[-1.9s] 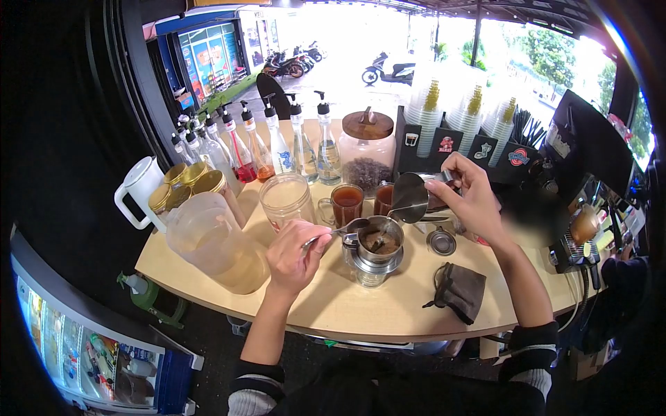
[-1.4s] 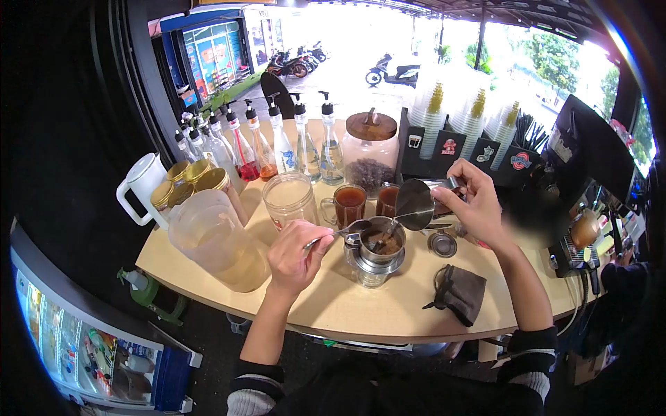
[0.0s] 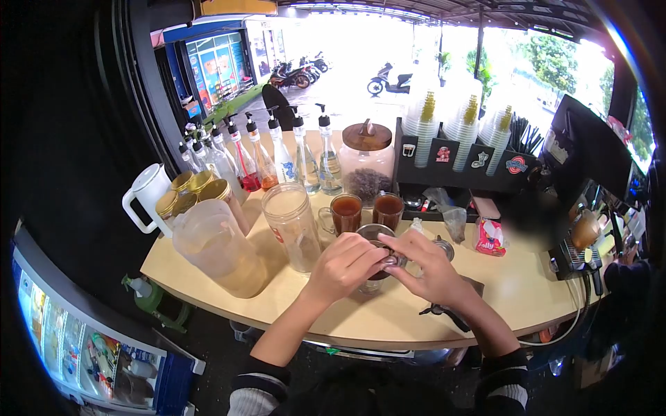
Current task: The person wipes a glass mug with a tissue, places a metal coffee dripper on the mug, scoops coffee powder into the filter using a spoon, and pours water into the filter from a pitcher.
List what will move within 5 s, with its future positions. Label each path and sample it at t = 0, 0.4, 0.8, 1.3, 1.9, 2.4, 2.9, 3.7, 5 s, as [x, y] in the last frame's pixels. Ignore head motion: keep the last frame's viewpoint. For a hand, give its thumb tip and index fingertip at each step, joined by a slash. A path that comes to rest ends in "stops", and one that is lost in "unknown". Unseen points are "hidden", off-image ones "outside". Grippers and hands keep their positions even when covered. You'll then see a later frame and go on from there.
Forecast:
metal spoon: [386, 260] [385, 244] [384, 248] [382, 243] [394, 237] [398, 234] [404, 238] [415, 236] [409, 250]
left hand: [384, 261]/[384, 251] [349, 237]/[348, 233] [350, 243]/[352, 248] [354, 244]/[354, 248] [354, 244]/[355, 247] [352, 242]/[358, 251] [348, 238]/[355, 248] [352, 233]/[355, 240] [355, 248]/[355, 254]
right hand: [394, 266]/[387, 234] [395, 248]/[389, 235] [389, 252]/[391, 247] [390, 244]/[390, 239] [397, 236]/[395, 231] [403, 226]/[397, 230] [409, 231]/[400, 235] [430, 227]/[418, 234] [420, 245]/[410, 248]

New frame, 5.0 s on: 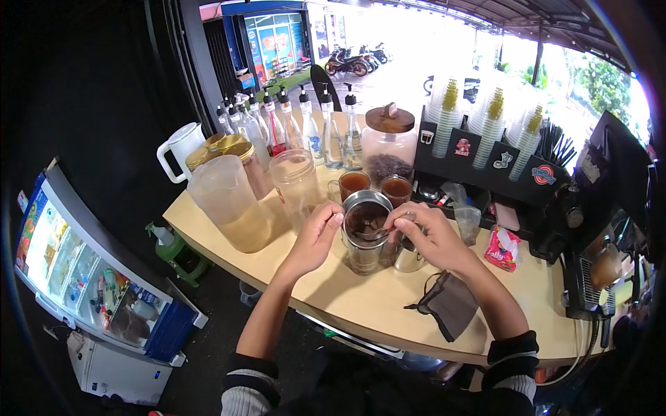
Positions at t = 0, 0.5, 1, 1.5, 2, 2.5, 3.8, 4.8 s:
metal spoon: [387, 226] [391, 219] [382, 209] [366, 203] [377, 217] [380, 213] stops
metal coffee dripper: [367, 218] [368, 220] [364, 213] [357, 203] [361, 210] [362, 209] [366, 214] [367, 215]
left hand: [341, 216]/[341, 223] [341, 218]/[340, 223] [340, 203]/[342, 212] [336, 196]/[336, 203] [335, 205]/[335, 214] [335, 202]/[335, 211] [350, 191]/[342, 204] [348, 190]/[341, 207]
right hand: [398, 222]/[390, 225] [401, 213]/[394, 220] [387, 206]/[387, 213] [374, 197]/[371, 207] [388, 205]/[382, 215] [387, 208]/[383, 211] [392, 208]/[389, 208] [386, 210]/[384, 213]

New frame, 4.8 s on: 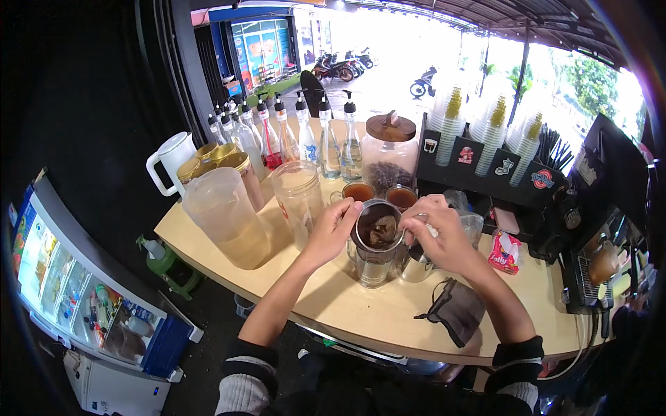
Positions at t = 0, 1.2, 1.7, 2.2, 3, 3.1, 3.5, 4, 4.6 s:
metal spoon: [399, 227] [396, 245] [384, 240] [392, 232] [393, 230] [399, 225] [407, 228] [398, 225] [366, 221]
metal coffee dripper: [379, 229] [377, 230] [376, 231] [370, 227] [374, 223] [375, 222] [376, 234] [377, 242] [377, 242]
left hand: [359, 204]/[351, 221] [353, 211]/[348, 229] [361, 212]/[352, 225] [343, 211]/[342, 228] [343, 211]/[351, 228] [344, 211]/[349, 228] [346, 213]/[352, 231] [349, 218]/[347, 217] [375, 225]/[368, 226]
right hand: [405, 226]/[401, 228] [403, 245]/[402, 244] [384, 247]/[389, 239] [396, 229]/[397, 228] [404, 221]/[398, 226] [414, 216]/[404, 221] [432, 211]/[418, 221] [409, 210]/[404, 218] [444, 239]/[443, 236]

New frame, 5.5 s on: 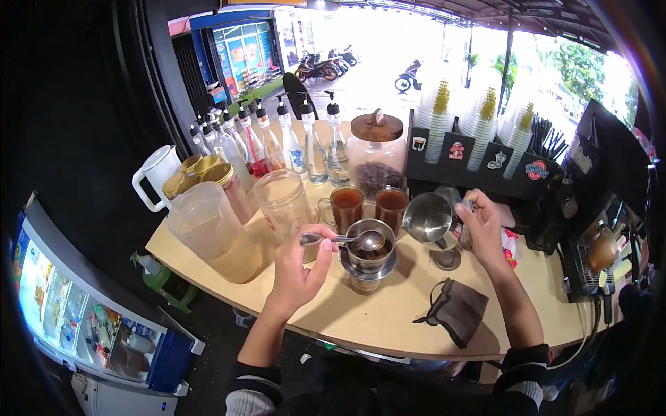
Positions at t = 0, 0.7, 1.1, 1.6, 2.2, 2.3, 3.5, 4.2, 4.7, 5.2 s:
stainless steel pitcher: [430, 218] [382, 214] [387, 215] [400, 210] [382, 205] [379, 205] [425, 213] [422, 261] [411, 280] [411, 280]
metal spoon: [342, 239] [336, 243] [332, 241] [324, 235] [311, 236] [309, 236] [325, 245] [341, 244] [375, 247] [386, 251]
left hand: [328, 239]/[330, 236] [323, 248]/[324, 240] [319, 247]/[319, 239] [309, 240]/[310, 233] [299, 241]/[296, 236] [294, 242]/[294, 236] [311, 251]/[314, 245] [333, 248]/[336, 239] [368, 251]/[379, 241] [342, 233]/[339, 221]
right hand: [457, 204]/[460, 210] [408, 192]/[417, 192] [413, 193]/[422, 194] [424, 190]/[434, 192] [406, 186]/[414, 184] [403, 184]/[412, 182] [455, 190]/[465, 195] [442, 244]/[448, 252] [424, 247]/[422, 226] [390, 257]/[387, 247]

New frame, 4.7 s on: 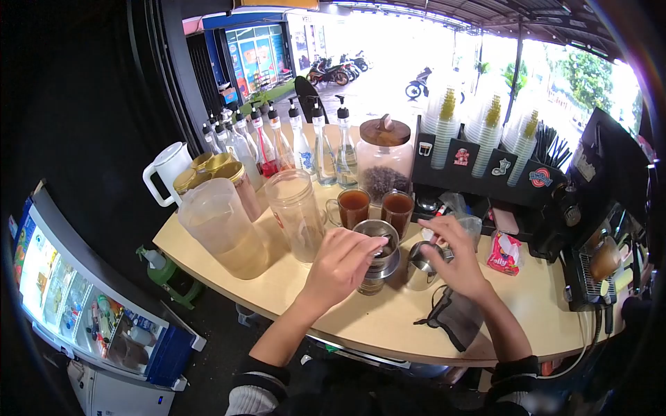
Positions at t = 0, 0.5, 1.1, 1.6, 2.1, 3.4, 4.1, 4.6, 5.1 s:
metal spoon: [379, 244] [390, 249] [393, 244] [393, 244] [390, 245] [390, 239] [384, 251] [391, 236] [398, 237]
metal coffee dripper: [378, 246] [378, 246] [374, 248] [373, 249] [370, 243] [372, 234] stops
left hand: [372, 249]/[382, 239] [348, 232]/[345, 220] [346, 233]/[350, 238] [348, 232]/[352, 242] [340, 228]/[345, 244] [338, 231]/[346, 238] [335, 227]/[342, 236] [339, 224]/[342, 230] [345, 227]/[345, 232]
right hand: [426, 248]/[425, 227] [393, 255]/[390, 245] [396, 245]/[393, 238] [395, 245]/[392, 239] [397, 242]/[389, 238] [394, 244]/[390, 236] [392, 258]/[388, 247] [399, 242]/[391, 243] [406, 234]/[399, 238]

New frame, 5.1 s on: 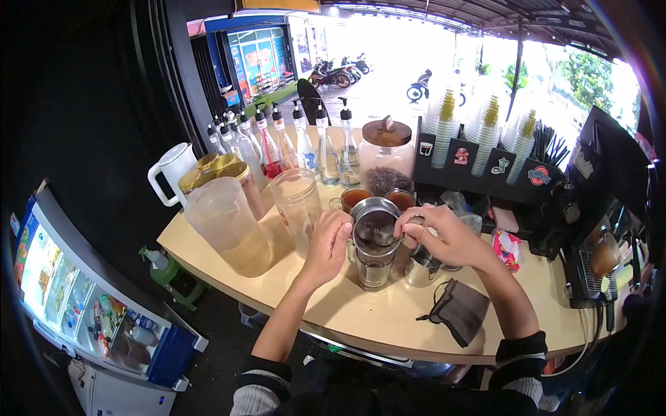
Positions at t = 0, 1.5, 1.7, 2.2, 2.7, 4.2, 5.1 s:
metal spoon: [400, 231] [406, 293] [403, 299] [400, 303] stops
clear plastic jar with red label: [298, 210] [298, 210] [298, 210] [298, 210] [305, 209] [312, 226] [314, 221]
left hand: [349, 223]/[349, 228] [350, 229]/[353, 235] [350, 231]/[353, 237] [316, 239]/[302, 224] [318, 249]/[295, 218] [306, 255]/[286, 217] [307, 253]/[285, 216]
right hand: [407, 227]/[401, 232] [420, 312]/[411, 306] [415, 318]/[408, 314] [411, 313]/[405, 306] [357, 254]/[350, 235] [301, 235]/[300, 230] [325, 200]/[318, 201]

